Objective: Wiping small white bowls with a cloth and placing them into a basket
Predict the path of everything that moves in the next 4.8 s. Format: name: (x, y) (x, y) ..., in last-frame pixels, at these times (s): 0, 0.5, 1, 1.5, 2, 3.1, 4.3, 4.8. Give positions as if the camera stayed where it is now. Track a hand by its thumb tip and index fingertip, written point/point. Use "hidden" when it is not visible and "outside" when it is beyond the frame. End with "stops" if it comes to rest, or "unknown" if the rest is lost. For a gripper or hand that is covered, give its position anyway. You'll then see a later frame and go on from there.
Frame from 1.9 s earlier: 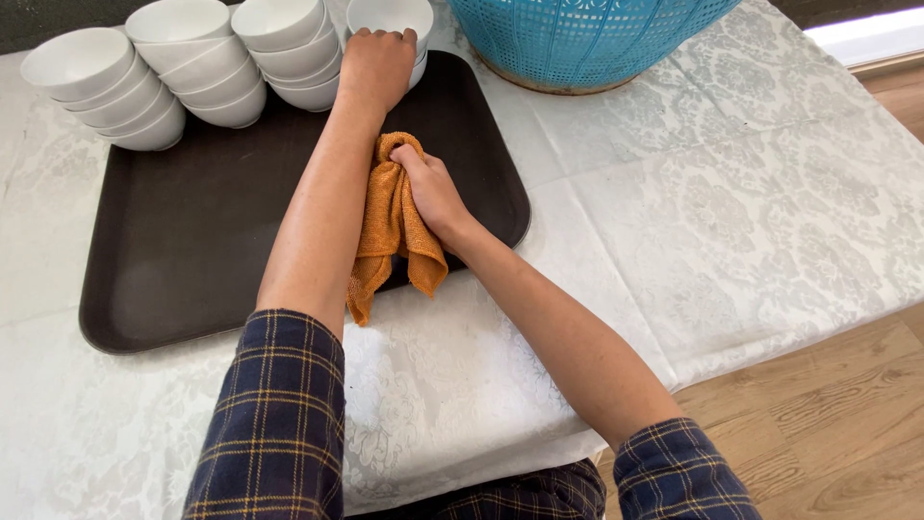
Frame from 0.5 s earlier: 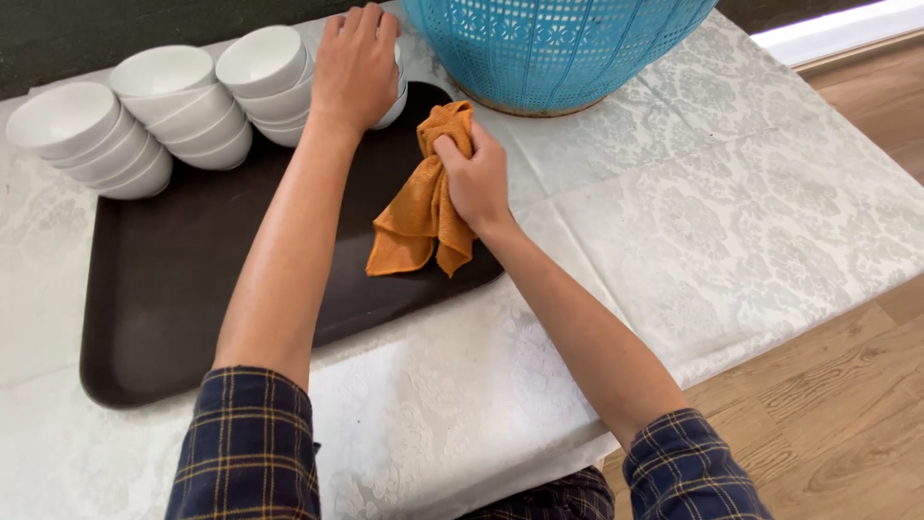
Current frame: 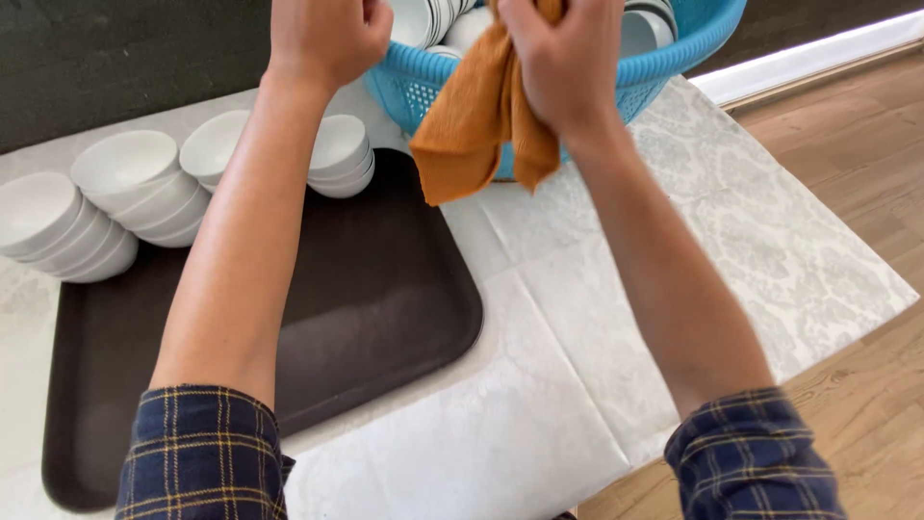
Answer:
orange cloth: (476, 116) (514, 69) (514, 73) (496, 55) (472, 31) (314, 284) (349, 296) (341, 287)
small white bowl: hidden (444, 89) (451, 88) (376, 137) (279, 199) (296, 295) (302, 304) (298, 311)
right hand: (504, 16)/(528, 25) (485, 47)/(506, 27) (490, 76)/(514, 69) unknown

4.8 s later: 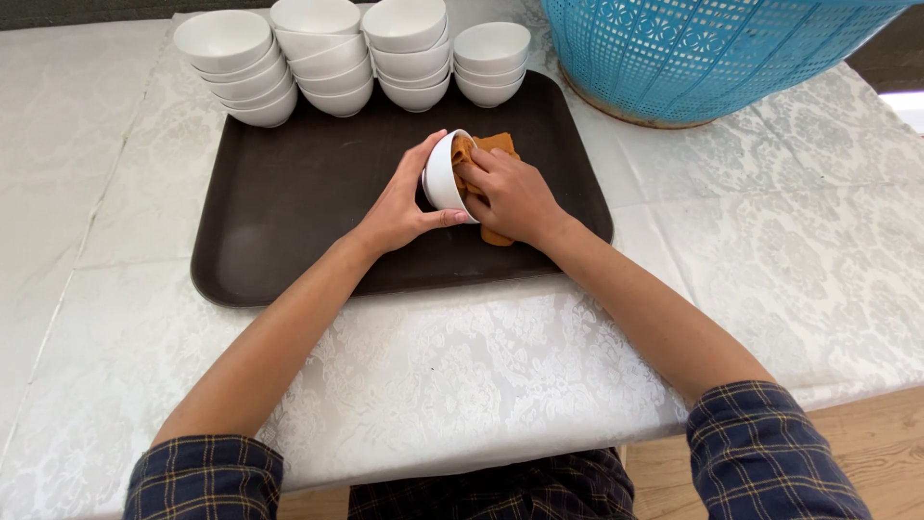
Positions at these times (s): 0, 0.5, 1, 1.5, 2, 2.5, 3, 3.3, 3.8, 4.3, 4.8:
orange cloth: (484, 170) (498, 201) (487, 198) (495, 222) (493, 233) (488, 196) (502, 219) (500, 241) (502, 189) (510, 223) (491, 201)
small white bowl: (449, 175) (453, 175) (453, 177) (455, 174) (457, 175) (457, 175) (454, 179) (460, 179) (454, 187) (466, 181) (453, 203)
left hand: (471, 222)/(446, 126) (482, 220)/(448, 126) (482, 224)/(449, 129) (479, 225)/(448, 127) (479, 231)/(452, 130) (485, 221)/(453, 126) (479, 225)/(453, 130) (482, 222)/(456, 130) (470, 213)/(455, 134) (481, 234)/(474, 153) (442, 187)/(463, 158)
right hand: (467, 193)/(460, 175) (474, 171)/(461, 137) (468, 199)/(455, 176) (473, 213)/(461, 201) (469, 216)/(452, 192) (478, 192)/(462, 175) (471, 199)/(460, 179) (477, 217)/(461, 201) (470, 213)/(463, 194) (474, 187)/(465, 167) (463, 205)/(451, 196)

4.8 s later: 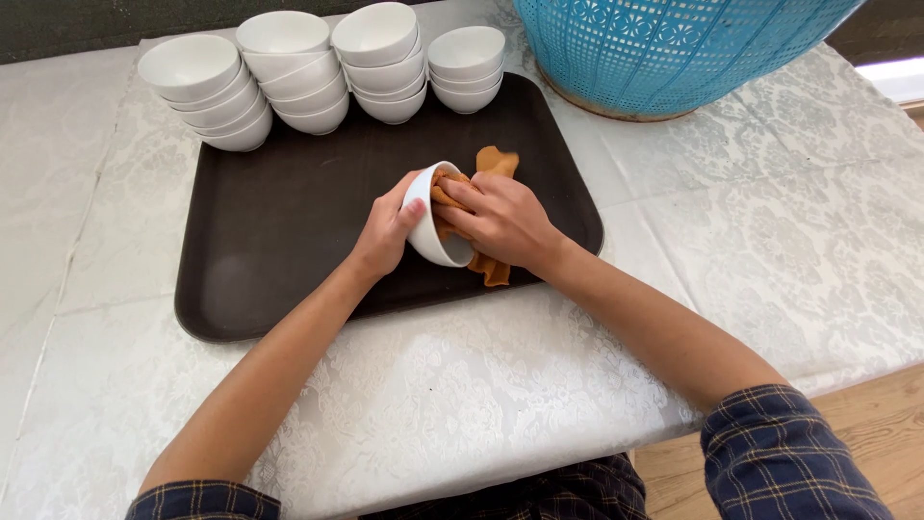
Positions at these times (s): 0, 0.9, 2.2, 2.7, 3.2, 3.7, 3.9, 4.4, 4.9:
orange cloth: (476, 209) (491, 255) (478, 262) (461, 226) (488, 229) (485, 241) (489, 233) (461, 202) (464, 207)
small white bowl: (437, 214) (439, 195) (438, 202) (437, 209) (439, 186) (445, 194) (436, 194) (409, 185) (424, 185)
left hand: (424, 200)/(444, 167) (463, 227)/(436, 144) (441, 200)/(438, 151) (430, 183)/(445, 164) (466, 232)/(434, 144) (430, 198)/(430, 152) (410, 179)/(421, 174) (398, 159)/(389, 175) (415, 174)/(418, 171)
right hand: (447, 216)/(435, 207) (466, 229)/(439, 206) (450, 241)/(433, 223) (464, 219)/(447, 205) (473, 173)/(453, 175) (446, 208)/(445, 192) (450, 183)/(449, 170) (454, 175)/(457, 143) (469, 156)/(457, 128)

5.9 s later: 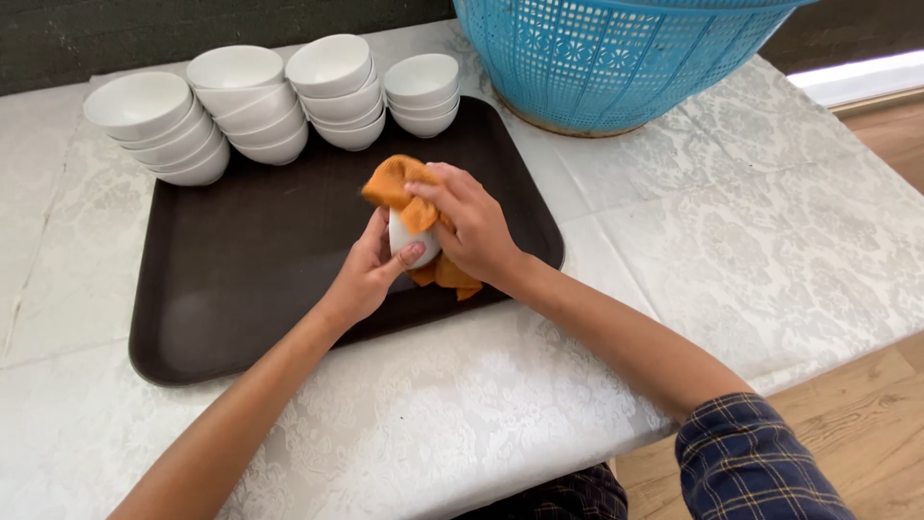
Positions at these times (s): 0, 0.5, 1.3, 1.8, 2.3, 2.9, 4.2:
orange cloth: (414, 205) (447, 233) (434, 236) (426, 230) (430, 245) (458, 248) (455, 233)
small white bowl: (413, 235) (408, 218) (375, 208) (400, 224) (368, 194) (423, 213) (421, 45)
left hand: (422, 245)/(417, 207) (408, 233)/(410, 209) (356, 196)/(367, 183) (402, 226)/(404, 201) (335, 185)/(350, 166) (414, 255)/(421, 229) (416, 92)/(432, 68)
right hand: (419, 208)/(408, 187) (434, 178)/(418, 162) (430, 223)/(423, 198) (416, 211)/(404, 178) (417, 206)/(417, 176) (442, 176)/(429, 173) (474, 168)/(466, 174)

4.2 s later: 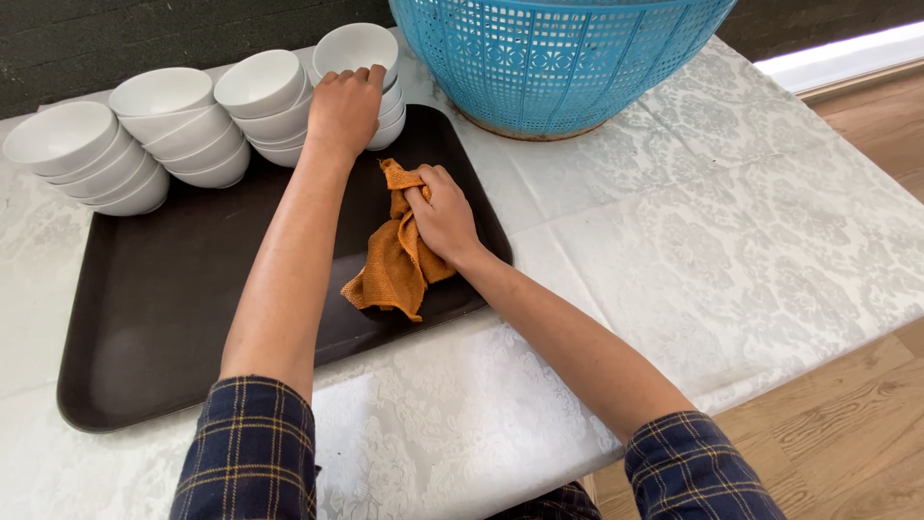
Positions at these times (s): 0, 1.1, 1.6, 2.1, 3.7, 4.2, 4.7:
orange cloth: (397, 253) (394, 254) (450, 172) (630, 10) (640, 28) outside (554, 5)
small white bowl: (357, 58) (369, 74) (360, 86) stops
left hand: (359, 106)/(373, 81) (377, 81)/(378, 56) unknown
right hand: (412, 185)/(405, 190) (405, 180)/(417, 198) (434, 75)/(457, 112) outside outside outside (542, 6)/(540, 1)

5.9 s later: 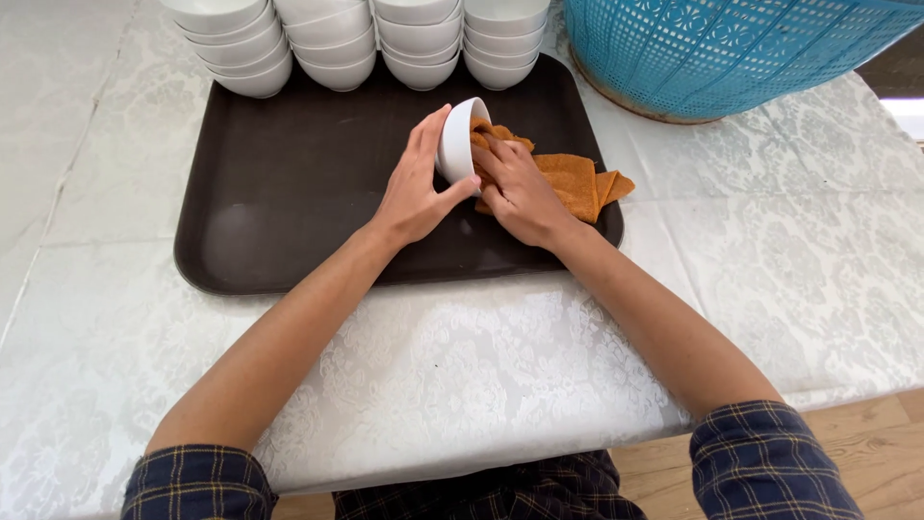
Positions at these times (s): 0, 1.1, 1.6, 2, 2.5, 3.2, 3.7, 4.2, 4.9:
orange cloth: (556, 176) (541, 199) (537, 199) (538, 195) (517, 224) (514, 229) (528, 202) (533, 228) (530, 215)
small white bowl: (462, 143) (483, 165) (462, 157) (469, 165) (466, 168) (471, 163) (470, 159) (476, 158) (467, 163)
left hand: (480, 183)/(450, 103) (500, 223)/(477, 127) (486, 189)/(451, 113) (492, 205)/(460, 120) (486, 176)/(467, 129) (491, 196)/(464, 121) (491, 194)/(459, 118) (494, 197)/(462, 119) (496, 209)/(459, 114)
right hand: (488, 190)/(458, 150) (511, 157)/(487, 142) (487, 184)/(458, 151) (511, 170)/(499, 172) (490, 200)/(475, 175) (486, 188)/(475, 155) (510, 175)/(496, 150) (500, 183)/(479, 159) (492, 190)/(473, 170)

